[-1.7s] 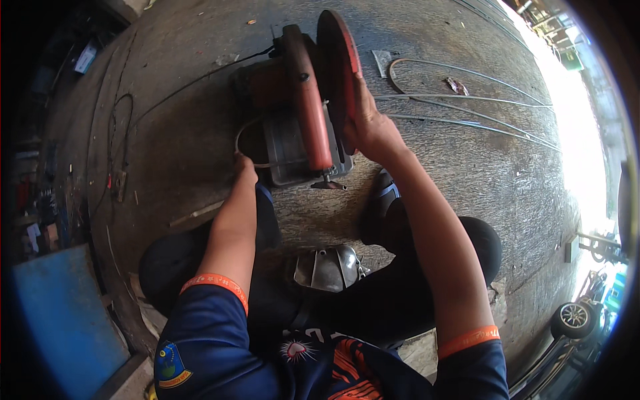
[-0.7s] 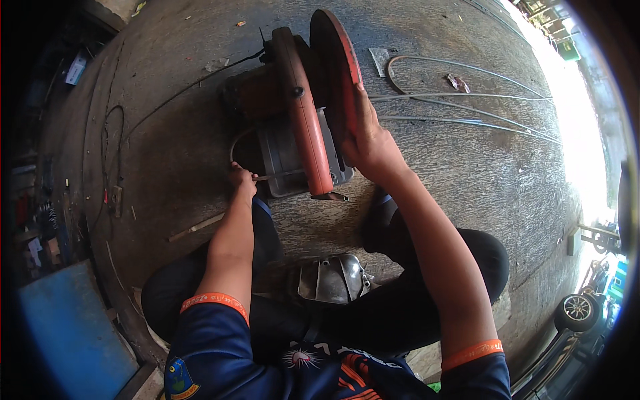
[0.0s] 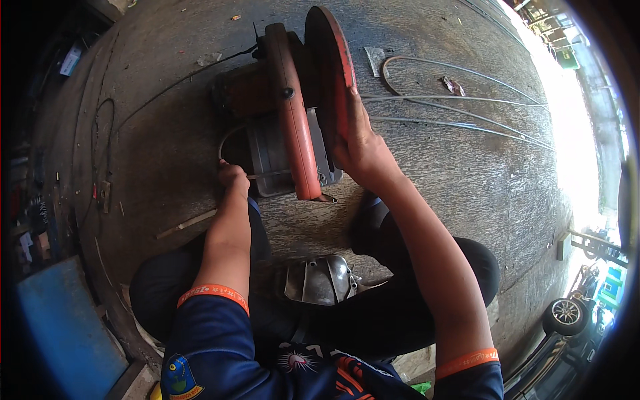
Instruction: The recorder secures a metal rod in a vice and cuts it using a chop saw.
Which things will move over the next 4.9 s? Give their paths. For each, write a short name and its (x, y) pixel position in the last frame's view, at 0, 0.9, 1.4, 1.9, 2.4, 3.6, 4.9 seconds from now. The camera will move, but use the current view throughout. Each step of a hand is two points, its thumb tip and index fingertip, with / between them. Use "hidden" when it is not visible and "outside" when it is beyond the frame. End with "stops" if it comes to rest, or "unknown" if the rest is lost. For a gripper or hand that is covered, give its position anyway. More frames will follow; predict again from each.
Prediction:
U-shaped metal rod: (221, 149) (220, 153) (220, 151) (220, 151) (220, 152) (227, 175) (217, 174)
red chop saw: (289, 100) (293, 106) (294, 106) (295, 112) (294, 117) (304, 160) (292, 105)
left hand: (220, 160)/(232, 164) (220, 158)/(230, 162) (221, 158)/(230, 162) (222, 159)/(231, 162) (223, 160)/(228, 159) (226, 138)/(230, 140) (320, 153)/(303, 137)
right hand: (343, 141)/(358, 89) (342, 150)/(359, 102) (342, 151)/(359, 104) (342, 153)/(359, 109) (338, 152)/(356, 108) (337, 153)/(354, 111) (336, 108)/(354, 65)

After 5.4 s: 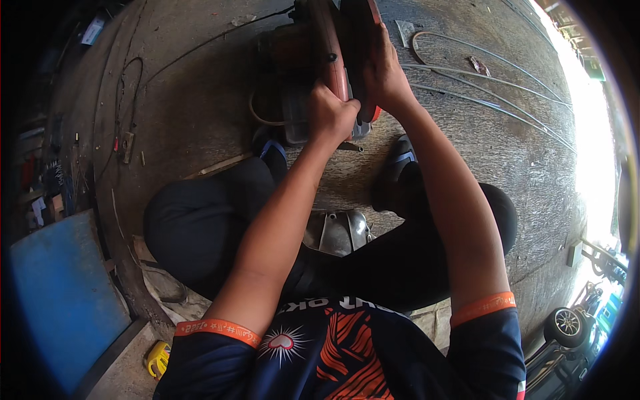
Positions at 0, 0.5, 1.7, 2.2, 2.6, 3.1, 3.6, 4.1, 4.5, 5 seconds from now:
red chop saw: (331, 56) (331, 60) (334, 48) (344, 38) (345, 51) (331, 44) (331, 55) (331, 60) (331, 65) (328, 60)
left hand: (353, 100)/(337, 86) (352, 102)/(333, 89) (354, 55)/(348, 56) outside (353, 29)/(344, 37) (359, 84)/(338, 82) (357, 102)/(335, 89) (357, 106)/(335, 97) (356, 111)/(336, 97) (353, 105)/(333, 85)
right hand: (368, 62)/(384, 24) (369, 64)/(384, 30) (366, 21)/outside outside (374, 2)/outside (372, 46)/(385, 11) (371, 67)/(386, 32) (365, 72)/(381, 35) (362, 76)/(373, 41) (366, 75)/(384, 37)

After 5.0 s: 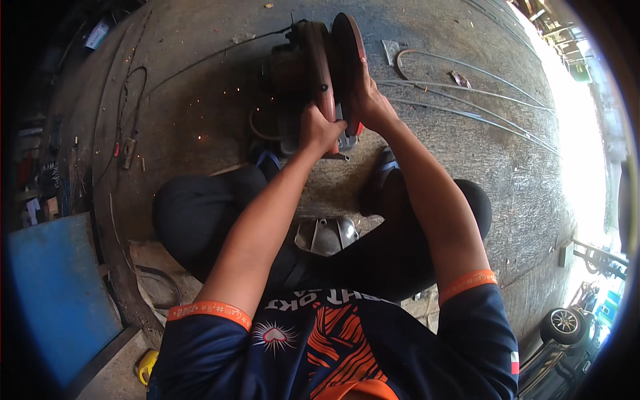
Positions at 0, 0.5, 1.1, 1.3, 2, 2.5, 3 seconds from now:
U-shaped metal rod: (251, 122) (251, 122) (251, 122) (251, 122) (248, 111) (241, 126) (237, 174)
red chop saw: (320, 78) (323, 37) stops
left hand: (341, 117)/(324, 100) (341, 12)/(336, 17) outside/(334, 8) (320, 2)/(312, 10) (239, 112)/(248, 124) (235, 129)/(244, 144) (229, 187)/(246, 186)
right hand: (352, 90)/(368, 57) (387, 142)/(384, 142) (324, 161)/(324, 161) (292, 182)/(300, 178) (301, 183)/(304, 180) (319, 173)/(322, 172) (284, 162)/(286, 166)

